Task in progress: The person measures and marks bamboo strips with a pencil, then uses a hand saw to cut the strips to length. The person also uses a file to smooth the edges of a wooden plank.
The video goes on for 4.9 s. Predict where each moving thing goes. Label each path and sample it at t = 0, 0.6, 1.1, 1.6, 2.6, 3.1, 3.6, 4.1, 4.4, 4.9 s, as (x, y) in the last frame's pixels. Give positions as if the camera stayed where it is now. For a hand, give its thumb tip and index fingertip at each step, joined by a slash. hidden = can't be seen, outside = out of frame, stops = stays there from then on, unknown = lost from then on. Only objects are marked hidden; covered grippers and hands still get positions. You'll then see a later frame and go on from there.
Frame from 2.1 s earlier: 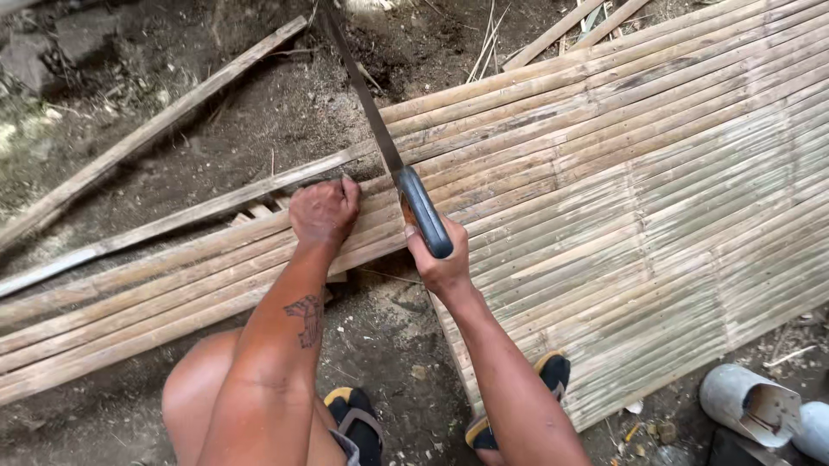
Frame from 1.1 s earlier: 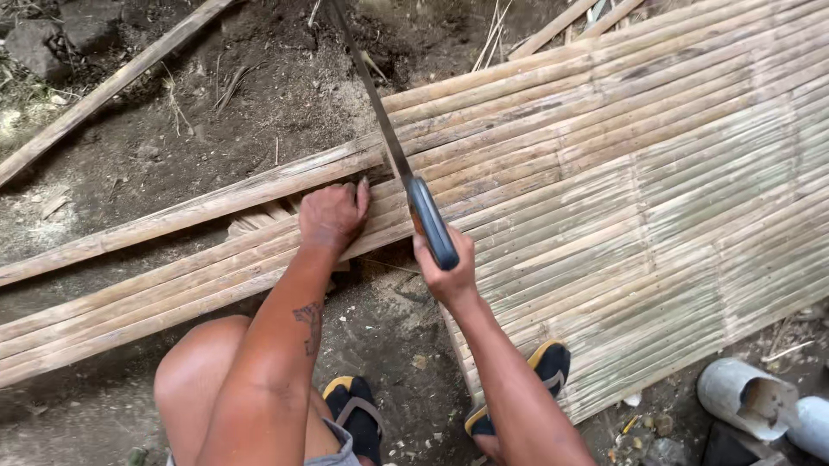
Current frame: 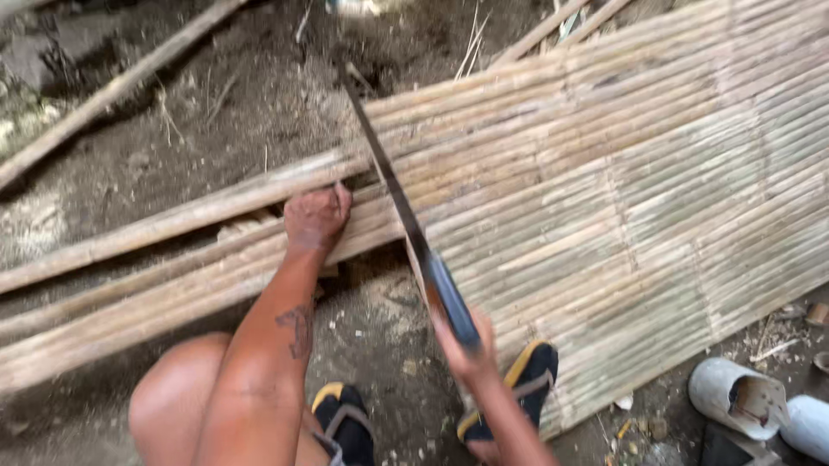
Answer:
hand saw with black and orange handle: (414, 230) (447, 304) (439, 296) (438, 303) (445, 321) (438, 299) (433, 283) (428, 273) (426, 264) (426, 273)
bundle of long bamboo strips: (155, 278) (153, 282) (149, 267) (149, 267) (162, 272) (155, 277) (162, 281) (172, 291) (173, 287) (177, 295)
left hand: (342, 181)/(327, 213) (332, 184)/(319, 191) (361, 201)/(346, 229) (357, 203)/(344, 233) (366, 216)/(349, 250) (368, 211)/(355, 248) (367, 213)/(354, 245) (364, 216)/(352, 252) (366, 209)/(355, 225) (365, 214)/(355, 239)
right hand: (437, 317)/(432, 314) (464, 436)/(481, 402) (477, 403)/(481, 371) (481, 406)/(480, 375) (478, 418)/(479, 386) (468, 422)/(475, 403) (460, 415)/(463, 392) (459, 370)/(462, 351) (462, 367)/(465, 361) (460, 373)/(458, 360)

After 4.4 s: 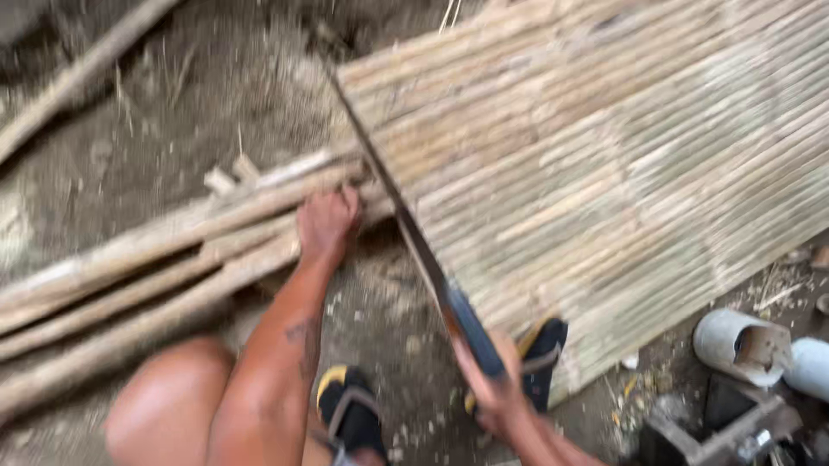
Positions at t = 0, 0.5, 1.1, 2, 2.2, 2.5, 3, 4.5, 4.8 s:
hand saw with black and orange handle: (417, 236) (417, 244) (393, 189) (460, 139) (492, 54) (493, 118) (460, 71) stops
bundle of long bamboo strips: (149, 278) (155, 286) (157, 276) (65, 309) (23, 325) (61, 302) (61, 287) (37, 309) (57, 296)
left hand: (351, 181)/(341, 199) (350, 187)/(342, 215) (349, 190)/(341, 223) (300, 184)/(291, 180) (320, 187)/(322, 185) (324, 156)/(330, 157) (300, 211)/(296, 191) (163, 228)/(178, 224) (201, 224)/(214, 221)
right hand: (462, 339)/(465, 333) (460, 346)/(458, 333) (430, 301)/(432, 311) (559, 256)/(564, 263) (568, 183)/(587, 173) (509, 225)/(516, 213) (334, 205)/(286, 146) (185, 126)/(183, 100) (153, 27)/outside

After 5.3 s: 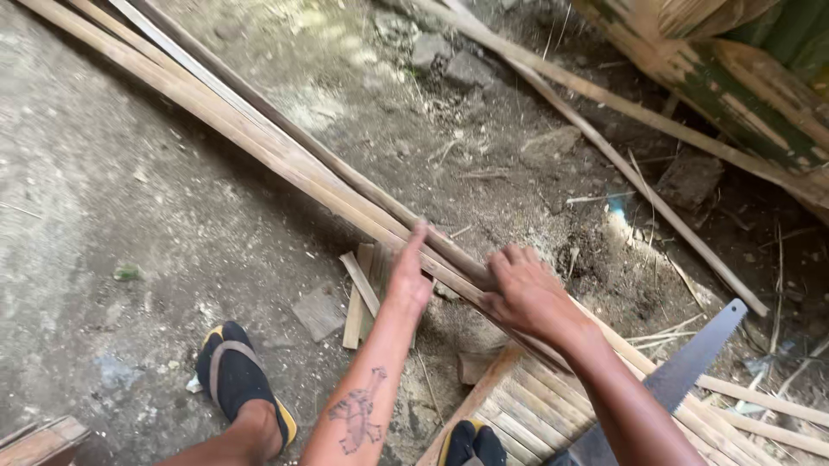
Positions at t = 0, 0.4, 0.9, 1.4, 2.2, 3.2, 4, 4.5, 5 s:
hand saw with black and orange handle: (663, 388) (663, 388) (663, 388) (663, 388) outside outside outside stops
bundle of long bamboo strips: (350, 194) (393, 203) (502, 173) (648, 199) stops
single long bamboo strip: (330, 162) (357, 177) (544, 179) hidden hidden hidden hidden hidden hidden
left hand: (416, 216)/(430, 222) (443, 240)/(463, 234) (587, 232)/(589, 228) (585, 294)/(589, 287) outside outside outside outside unknown
right hand: (484, 295)/(495, 259) (547, 309)/(538, 289) (720, 391)/(740, 363) (634, 334)/(644, 341) outside outside outside outside unknown

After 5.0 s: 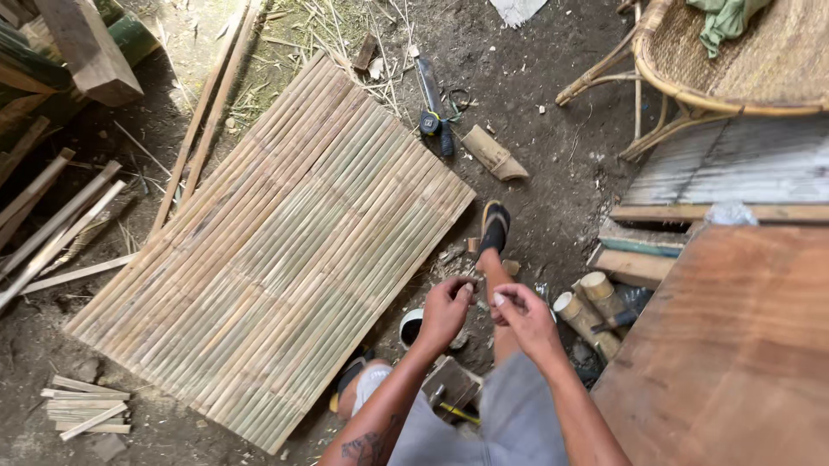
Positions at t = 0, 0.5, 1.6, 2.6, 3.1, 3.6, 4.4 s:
bamboo slat panel with wooden frame: (272, 252) (272, 252) (272, 252) (272, 252) (272, 252) (272, 252) (298, 226)
machete with black handle: (434, 104) (434, 104) (480, 69) outside outside (96, 115) (178, 184)
left hand: (468, 287)/(474, 282) (487, 144)/(489, 143) (443, 109)/(443, 112) outside outside (218, 131)/(216, 130) (266, 156)/(262, 161)
right hand: (503, 298)/(498, 293) (486, 161)/(485, 163) (505, 92)/(509, 87) outside outside (125, 75)/(117, 70) (189, 145)/(189, 150)

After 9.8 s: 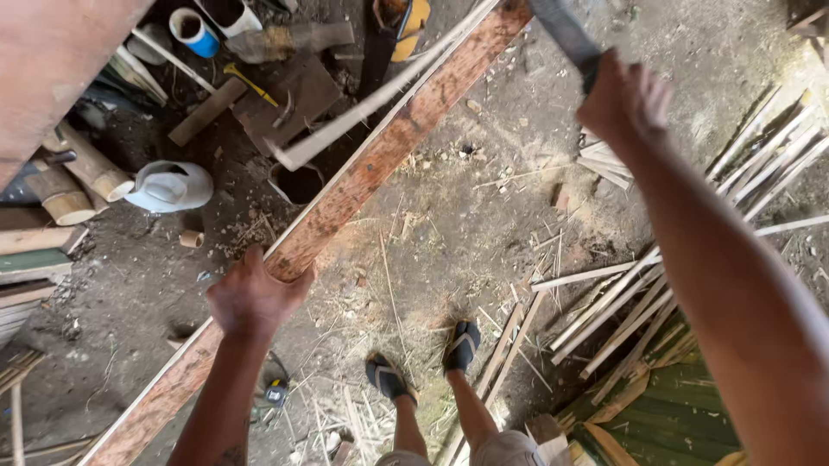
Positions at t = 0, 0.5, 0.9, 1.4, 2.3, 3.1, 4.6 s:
bamboo slat panel with wooden frame: (317, 227) (310, 229) (304, 245) (299, 246) (308, 190) (304, 219) (291, 232)
machete with black handle: (567, 32) (618, 35) (394, 129) (335, 206) (435, 83) (543, 71) (549, 50)
left hand: (308, 269)/(261, 276) (309, 267)/(263, 277) (312, 267)/(266, 275) (307, 267)/(265, 268) (290, 245)/(245, 244) (297, 267)/(249, 252) (305, 253)/(260, 255)
right hand: (583, 105)/(600, 60) (598, 95)/(608, 88) (453, 186)/(473, 174) (406, 217)/(414, 207) (516, 112)/(517, 120) (545, 133)/(555, 121) (592, 107)/(597, 84)

